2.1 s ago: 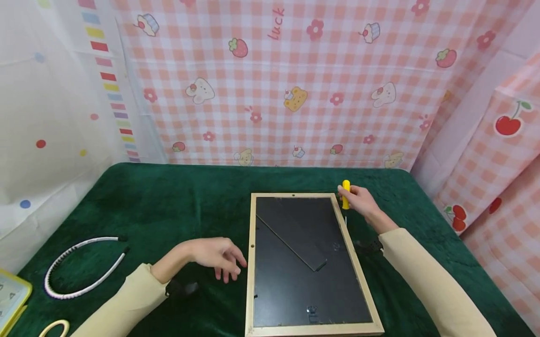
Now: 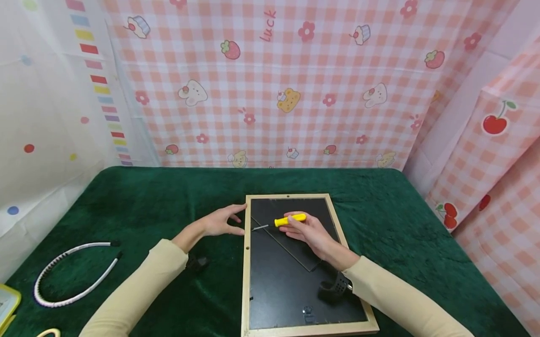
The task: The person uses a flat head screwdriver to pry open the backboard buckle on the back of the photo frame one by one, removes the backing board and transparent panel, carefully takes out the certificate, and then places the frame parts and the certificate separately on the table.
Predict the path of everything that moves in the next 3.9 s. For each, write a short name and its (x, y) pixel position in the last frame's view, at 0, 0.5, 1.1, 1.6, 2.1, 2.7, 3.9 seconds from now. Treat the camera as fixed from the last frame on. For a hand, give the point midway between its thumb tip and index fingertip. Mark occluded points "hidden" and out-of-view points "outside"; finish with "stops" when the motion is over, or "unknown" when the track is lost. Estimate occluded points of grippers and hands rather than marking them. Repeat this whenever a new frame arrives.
yellow-handled flat head screwdriver: (282, 222) (275, 217) (260, 208) (253, 206) (252, 204) (280, 225) (293, 280)
left hand: (247, 215) (247, 215) (247, 214) (247, 215) (248, 215) (247, 219) (246, 245)
right hand: (284, 215) (276, 210) (257, 201) (249, 198) (248, 198) (280, 218) (292, 272)

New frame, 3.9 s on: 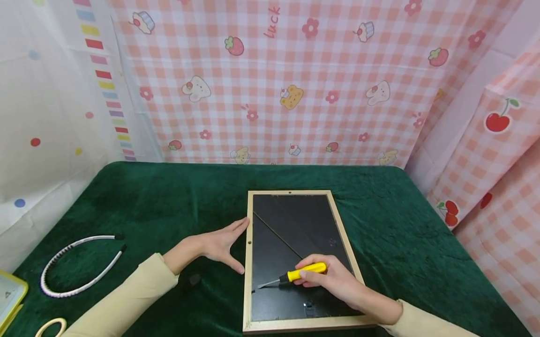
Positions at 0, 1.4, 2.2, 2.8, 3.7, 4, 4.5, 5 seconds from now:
yellow-handled flat head screwdriver: (294, 275) (285, 273) (271, 269) (254, 262) (243, 263) (264, 262) (274, 266) (282, 271)
right hand: (293, 267) (286, 263) (265, 266) (248, 268) (240, 268) (257, 258) (269, 263) (279, 266)

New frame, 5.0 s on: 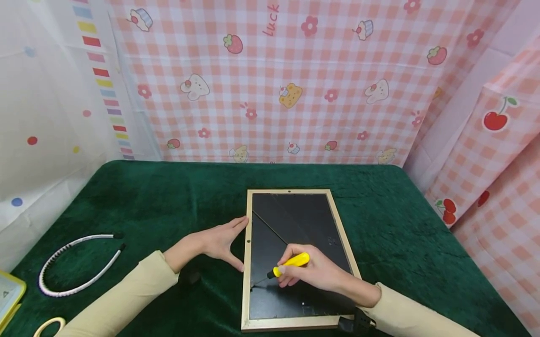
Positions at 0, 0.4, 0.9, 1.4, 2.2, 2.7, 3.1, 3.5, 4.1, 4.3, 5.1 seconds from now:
yellow-handled flat head screwdriver: (282, 270) (279, 271) (270, 269) (259, 261) (250, 260) (275, 250) (326, 219) (344, 221) (348, 225) (345, 224) (371, 255)
wooden photo frame with black backing: (301, 252) (301, 252) (301, 252) (301, 252) (301, 252) (301, 252) (301, 252) (301, 252) (301, 252) (298, 252) (269, 237)
right hand: (278, 265) (275, 267) (261, 268) (249, 266) (244, 264) (269, 244) (320, 209) (338, 212) (341, 214) (338, 214) (353, 236)

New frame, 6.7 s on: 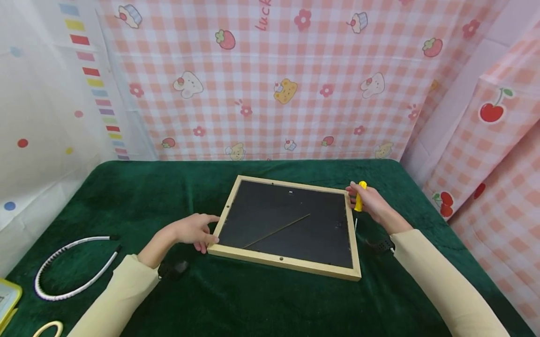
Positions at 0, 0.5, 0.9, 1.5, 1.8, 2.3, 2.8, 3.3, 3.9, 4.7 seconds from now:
yellow-handled flat head screwdriver: (359, 203) (360, 202) (361, 202) (306, 196) (280, 214) (268, 215) (268, 216) (266, 217) (262, 212) (243, 205)
wooden photo frame with black backing: (289, 223) (297, 230) stops
left hand: (222, 225) (229, 248) (227, 241) (233, 215) stops

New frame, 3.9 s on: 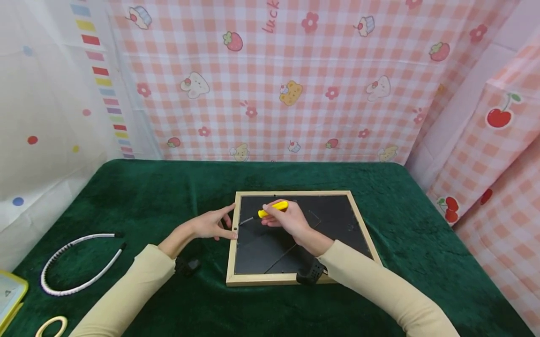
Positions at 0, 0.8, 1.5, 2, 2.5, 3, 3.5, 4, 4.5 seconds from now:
yellow-handled flat head screwdriver: (266, 213) (247, 205) (246, 205) (275, 186) (338, 203) (356, 228) stops
left hand: (237, 216) (237, 217) (237, 217) (236, 216) (237, 218) (238, 223) (243, 223) (301, 263) (316, 278)
right hand: (262, 206) (243, 203) (240, 203) (271, 182) (331, 192) (347, 214) stops

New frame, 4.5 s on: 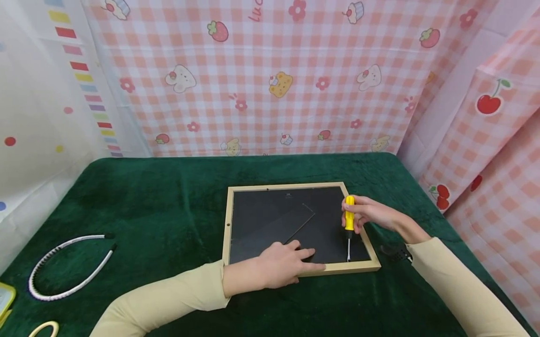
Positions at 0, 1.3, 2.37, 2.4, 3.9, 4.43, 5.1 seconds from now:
yellow-handled flat head screwdriver: (349, 223) (355, 229) (355, 242) (355, 242) (376, 204) (372, 203) (381, 197)
left hand: (309, 272) (309, 263) (308, 260) (308, 260) (252, 211) (232, 210) (235, 213)
right hand: (338, 208) (345, 213) (342, 234) (343, 235) (375, 183) (369, 188) (381, 186)

